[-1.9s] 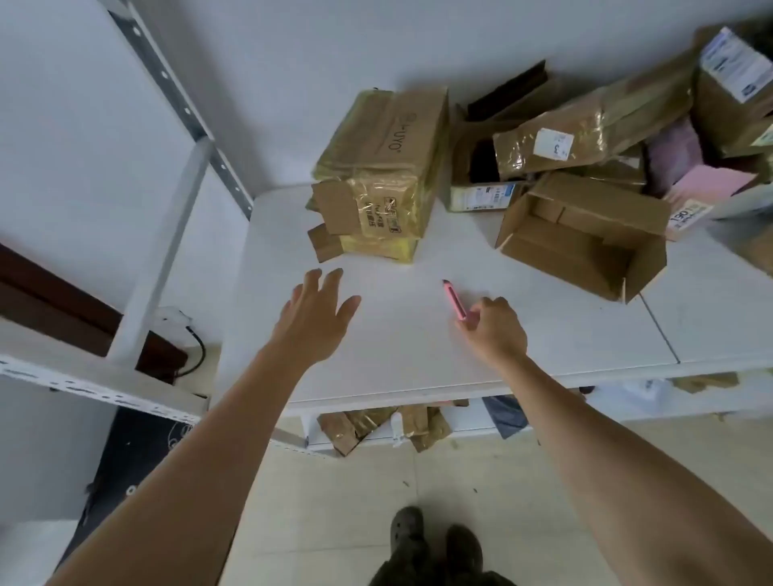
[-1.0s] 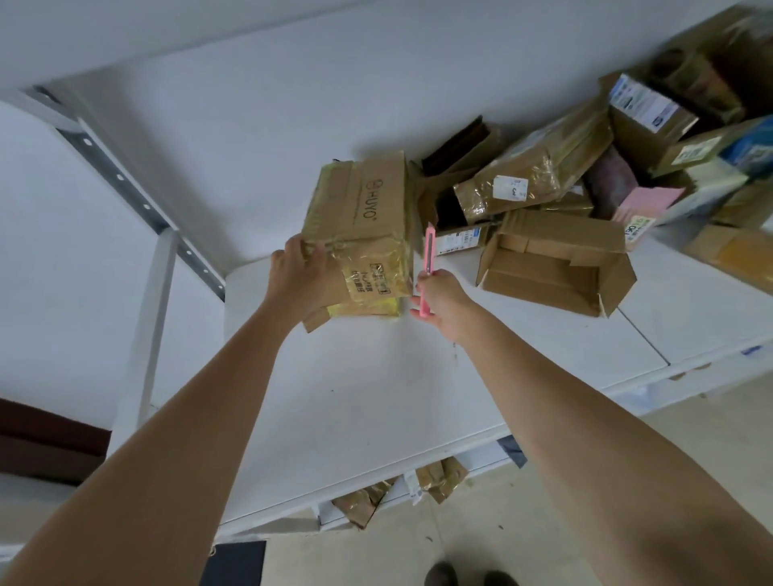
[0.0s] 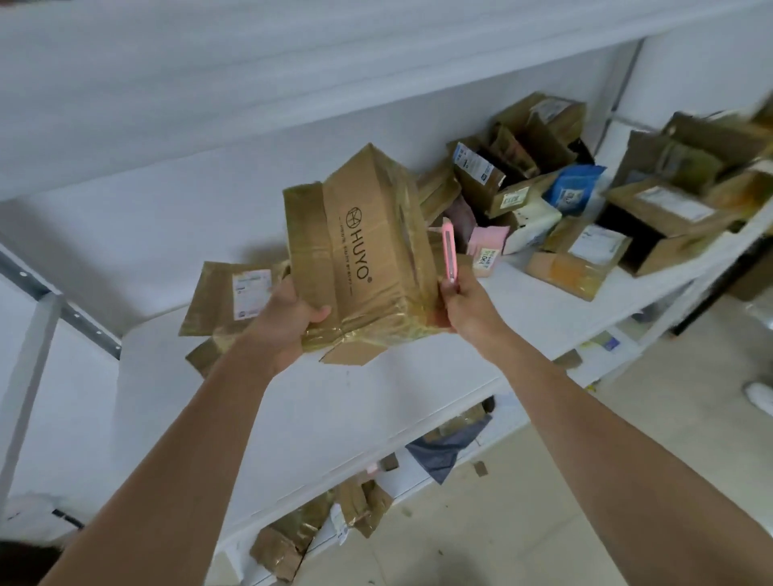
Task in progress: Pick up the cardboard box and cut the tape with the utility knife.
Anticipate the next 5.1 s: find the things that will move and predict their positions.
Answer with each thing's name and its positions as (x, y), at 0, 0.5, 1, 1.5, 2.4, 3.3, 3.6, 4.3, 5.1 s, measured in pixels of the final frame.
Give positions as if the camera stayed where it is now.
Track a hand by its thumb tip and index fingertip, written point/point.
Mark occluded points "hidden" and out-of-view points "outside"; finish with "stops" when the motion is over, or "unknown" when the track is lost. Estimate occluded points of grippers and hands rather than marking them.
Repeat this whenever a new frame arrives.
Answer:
pink utility knife: (451, 256) (697, 256) (631, 250) (633, 210) (584, 229) (586, 234) (576, 229) (572, 234) (615, 254)
taped HUYO cardboard box: (361, 257) (592, 291) (579, 288) (578, 281) (581, 279) (571, 285) stops
left hand: (333, 311)/(338, 276) (593, 334)/(563, 313) (606, 264)/(594, 287) (600, 273)/(584, 288) (595, 269)/(572, 283) (585, 281)/(564, 289) (585, 281)/(566, 289) (585, 281)/(567, 289) (576, 273)/(560, 285)
right hand: (446, 275)/(440, 280) (699, 277)/(697, 284) (642, 264)/(635, 270) (640, 227)/(629, 215) (578, 230)/(575, 228) (578, 228)/(574, 231) (571, 231)/(565, 228) (563, 233)/(567, 230) (602, 251)/(613, 256)

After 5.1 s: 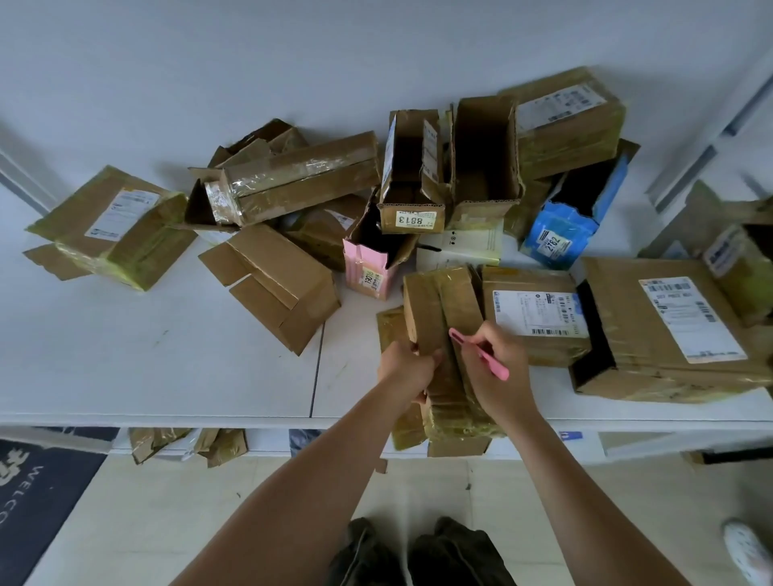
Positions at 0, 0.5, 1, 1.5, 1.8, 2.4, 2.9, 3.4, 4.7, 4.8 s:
pink utility knife: (479, 354) (501, 438) (531, 482) (587, 448) (570, 434) (560, 370) (572, 413) (554, 413) (543, 464) (554, 449)
taped HUYO cardboard box: (442, 356) (444, 357) (447, 360) (454, 374) (449, 370) (424, 359) stops
left hand: (440, 349)/(425, 353) (441, 352)/(429, 351) (440, 353)/(428, 352) (460, 376)/(410, 349) (459, 366)/(443, 321) (448, 388)/(419, 329) (451, 385)/(443, 328) stops
right hand: (468, 341)/(472, 356) (486, 421)/(491, 426) (511, 461)/(521, 471) (571, 423)/(570, 416) (555, 405)/(558, 402) (554, 352)/(557, 335) (549, 381)/(552, 382) (536, 382)/(535, 386) (516, 422)/(523, 433) (532, 412)/(534, 420)

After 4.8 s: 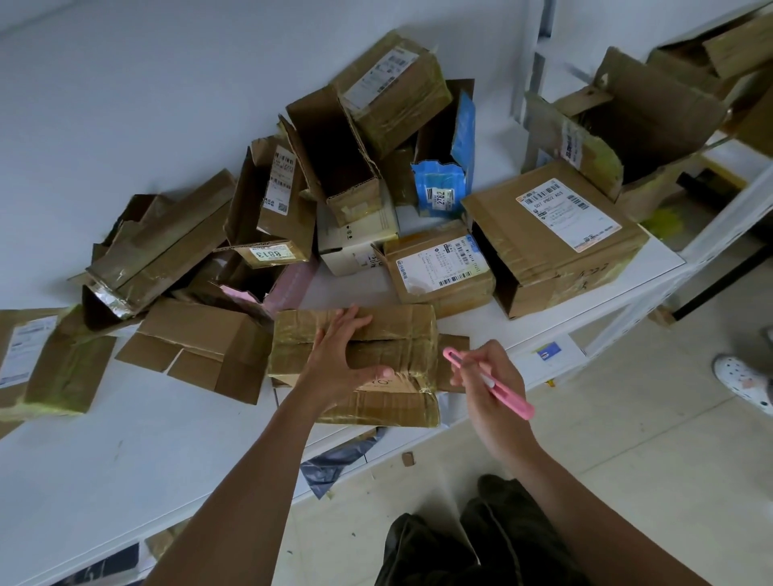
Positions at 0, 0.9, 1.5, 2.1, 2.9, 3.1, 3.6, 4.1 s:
pink utility knife: (489, 383) (459, 325) (446, 362) (415, 347) (441, 336) (432, 329) (451, 345) (433, 329)
taped HUYO cardboard box: (358, 359) (350, 368) (354, 396) (353, 393) (328, 385) stops
left hand: (393, 369)/(370, 315) (349, 360)/(285, 343) (340, 358)/(332, 343) (403, 390)/(318, 335) (367, 394)/(326, 326) stops
right hand: (461, 359)/(463, 366) (441, 307)/(440, 311) (420, 333)/(423, 337) (393, 330)/(391, 333) (413, 325)/(412, 328) (404, 320)/(403, 325) (419, 335)/(422, 348) (404, 321)/(404, 327)

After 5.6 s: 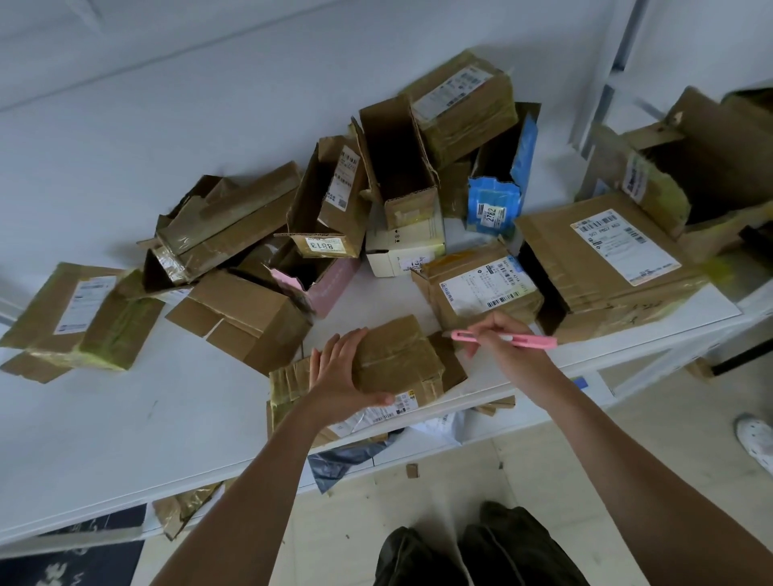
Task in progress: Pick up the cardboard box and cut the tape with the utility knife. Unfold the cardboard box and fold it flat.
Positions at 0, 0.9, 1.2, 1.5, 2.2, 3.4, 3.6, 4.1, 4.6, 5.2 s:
pink utility knife: (504, 340) (504, 373) (493, 353) stops
taped HUYO cardboard box: (359, 379) (360, 379) (358, 379) (334, 390) (351, 406) (365, 358) (365, 352) (360, 361) (377, 390) (361, 399)
left hand: (394, 390)/(364, 323) (396, 392)/(365, 325) (395, 395)/(362, 324) (380, 384)/(322, 327) (353, 374)/(342, 354) (352, 351)/(346, 302) (346, 349)/(337, 300) (355, 355)/(326, 300) (371, 359)/(357, 331) (343, 376)/(344, 363)
right hand: (470, 331)/(469, 340) (503, 363)/(504, 349) (498, 361)/(510, 328) (474, 380)/(471, 345) (353, 364)/(403, 302) (371, 336)/(410, 261) (372, 335)/(405, 259) (365, 334)/(393, 260) (365, 383)/(415, 308) (380, 388)/(379, 333)

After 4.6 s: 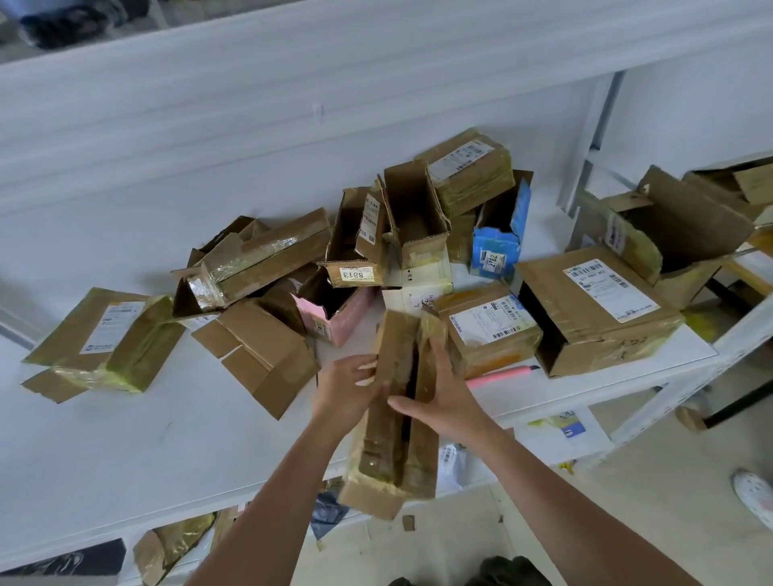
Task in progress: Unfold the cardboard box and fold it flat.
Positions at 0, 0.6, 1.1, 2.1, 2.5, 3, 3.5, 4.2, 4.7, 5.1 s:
taped HUYO cardboard box: (396, 408) (380, 418) (391, 413) (388, 416) (384, 418) (384, 409) (375, 394) (368, 393) (376, 395) (367, 400)
left hand: (391, 379)/(377, 354) (362, 397)/(363, 386) (362, 397)/(358, 385) (379, 408)/(350, 362) (363, 412)/(351, 374) (398, 412)/(343, 363) (386, 413)/(332, 369) (341, 439)/(337, 407) (317, 380)/(342, 370) (306, 385)/(339, 373)
right hand: (388, 399)/(431, 335) (399, 406)/(399, 355) (417, 403)/(439, 343) (395, 427)/(410, 386) (393, 427)/(409, 387) (393, 465)/(418, 381) (401, 427)/(404, 382) (403, 416)/(401, 379) (420, 369)/(445, 311) (423, 383)/(442, 341)

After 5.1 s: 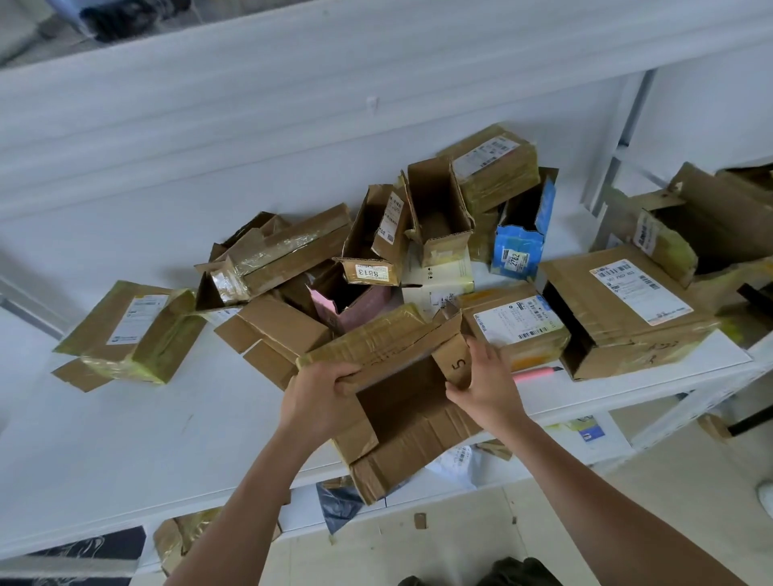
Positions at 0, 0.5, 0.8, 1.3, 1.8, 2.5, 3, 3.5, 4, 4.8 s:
taped HUYO cardboard box: (389, 398) (396, 399) (392, 390) (383, 398) (382, 418) (363, 431) (362, 439) (360, 440) (363, 437) (95, 498)
left hand: (329, 382)/(362, 371) (335, 368)/(327, 348) (354, 400)/(285, 376) (280, 441)/(293, 429) (317, 447)/(317, 469) (311, 475)/(290, 467) (307, 477)/(286, 464) (299, 470)/(281, 458) (296, 476)/(285, 467) outside
right hand: (444, 382)/(464, 340) (484, 353)/(485, 363) (479, 345)/(478, 352) (473, 348)/(467, 326) (471, 375)/(462, 361) (453, 404)/(452, 383) (394, 416)/(418, 369) (391, 450)/(421, 383) (365, 442)/(402, 386) (139, 528)/(124, 489)

